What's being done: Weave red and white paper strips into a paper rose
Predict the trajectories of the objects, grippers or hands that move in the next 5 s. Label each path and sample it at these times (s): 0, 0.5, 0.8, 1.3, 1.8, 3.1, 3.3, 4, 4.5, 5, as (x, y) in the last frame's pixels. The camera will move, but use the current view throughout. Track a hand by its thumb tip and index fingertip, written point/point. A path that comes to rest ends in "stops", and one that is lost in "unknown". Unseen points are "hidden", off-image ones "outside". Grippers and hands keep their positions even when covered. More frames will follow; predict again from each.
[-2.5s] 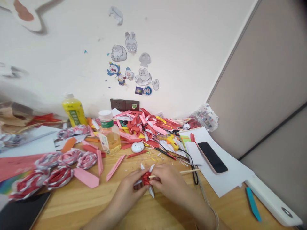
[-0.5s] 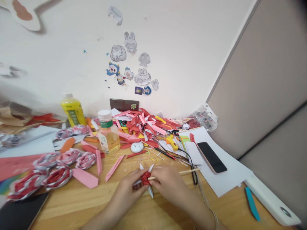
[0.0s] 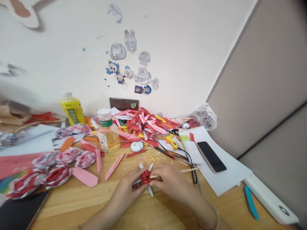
left hand: (148, 183)/(151, 170) (148, 182)/(152, 171) (147, 183)/(151, 171) (147, 183)/(151, 170) (148, 184)/(152, 172) (146, 182)/(151, 170) (147, 184)/(150, 166) (148, 174)/(145, 166) (148, 174)/(147, 165) (147, 173)/(147, 167)
right hand: (150, 182)/(149, 183) (151, 182)/(150, 183) (151, 180)/(150, 182) (152, 179)/(150, 184) (150, 181)/(151, 181) (152, 175)/(150, 178) (151, 177)/(151, 179) stops

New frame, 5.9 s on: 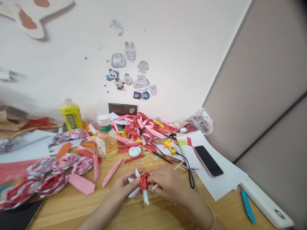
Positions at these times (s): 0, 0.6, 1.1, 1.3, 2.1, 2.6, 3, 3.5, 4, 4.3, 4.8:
left hand: (144, 178)/(146, 174) (144, 178)/(146, 175) (145, 180)/(145, 177) (145, 180)/(145, 176) (147, 182)/(147, 177) (147, 182)/(147, 180) (148, 182)/(146, 182) (147, 181)/(146, 182) (147, 181)/(146, 181) (146, 181)/(146, 180) (148, 189)/(143, 172)
right hand: (149, 185)/(147, 185) (153, 185)/(152, 192) (152, 187)/(148, 190) (152, 187)/(150, 191) (151, 189)/(149, 192) (151, 188)/(147, 195) (147, 194)/(150, 193) (152, 187)/(152, 196) (150, 191)/(148, 192) (150, 188)/(149, 192) (150, 186)/(147, 182)

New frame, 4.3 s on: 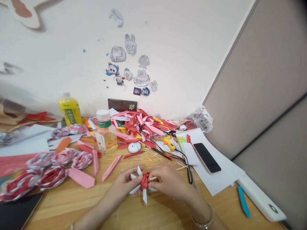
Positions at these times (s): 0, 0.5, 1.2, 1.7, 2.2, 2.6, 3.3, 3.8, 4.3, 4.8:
red and white paper rose: (144, 181) (144, 176) (144, 170) (144, 168) (140, 173) stops
left hand: (145, 176)/(145, 175) (147, 184)/(143, 167) (144, 174)/(139, 158) (143, 175)/(138, 156) (145, 179)/(144, 165) stops
right hand: (149, 183)/(148, 187) (149, 180)/(146, 177) (151, 170)/(149, 171) (150, 170)/(151, 175) (147, 176)/(145, 179) (145, 176)/(145, 180) (144, 180)/(143, 181) (146, 179)/(146, 180) stops

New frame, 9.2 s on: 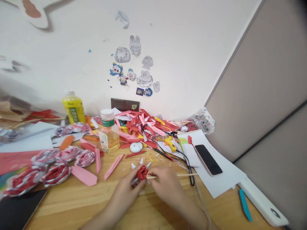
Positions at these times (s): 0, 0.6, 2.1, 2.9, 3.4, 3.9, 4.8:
red and white paper rose: (142, 173) (142, 173) (144, 179) stops
thin wooden stick: (172, 176) (172, 176) (168, 172) stops
left hand: (144, 179)/(146, 165) (144, 179)/(146, 165) (149, 184)/(149, 170) stops
right hand: (149, 178)/(145, 180) (148, 178)/(146, 180) (152, 180)/(153, 182) (149, 181)/(152, 183) stops

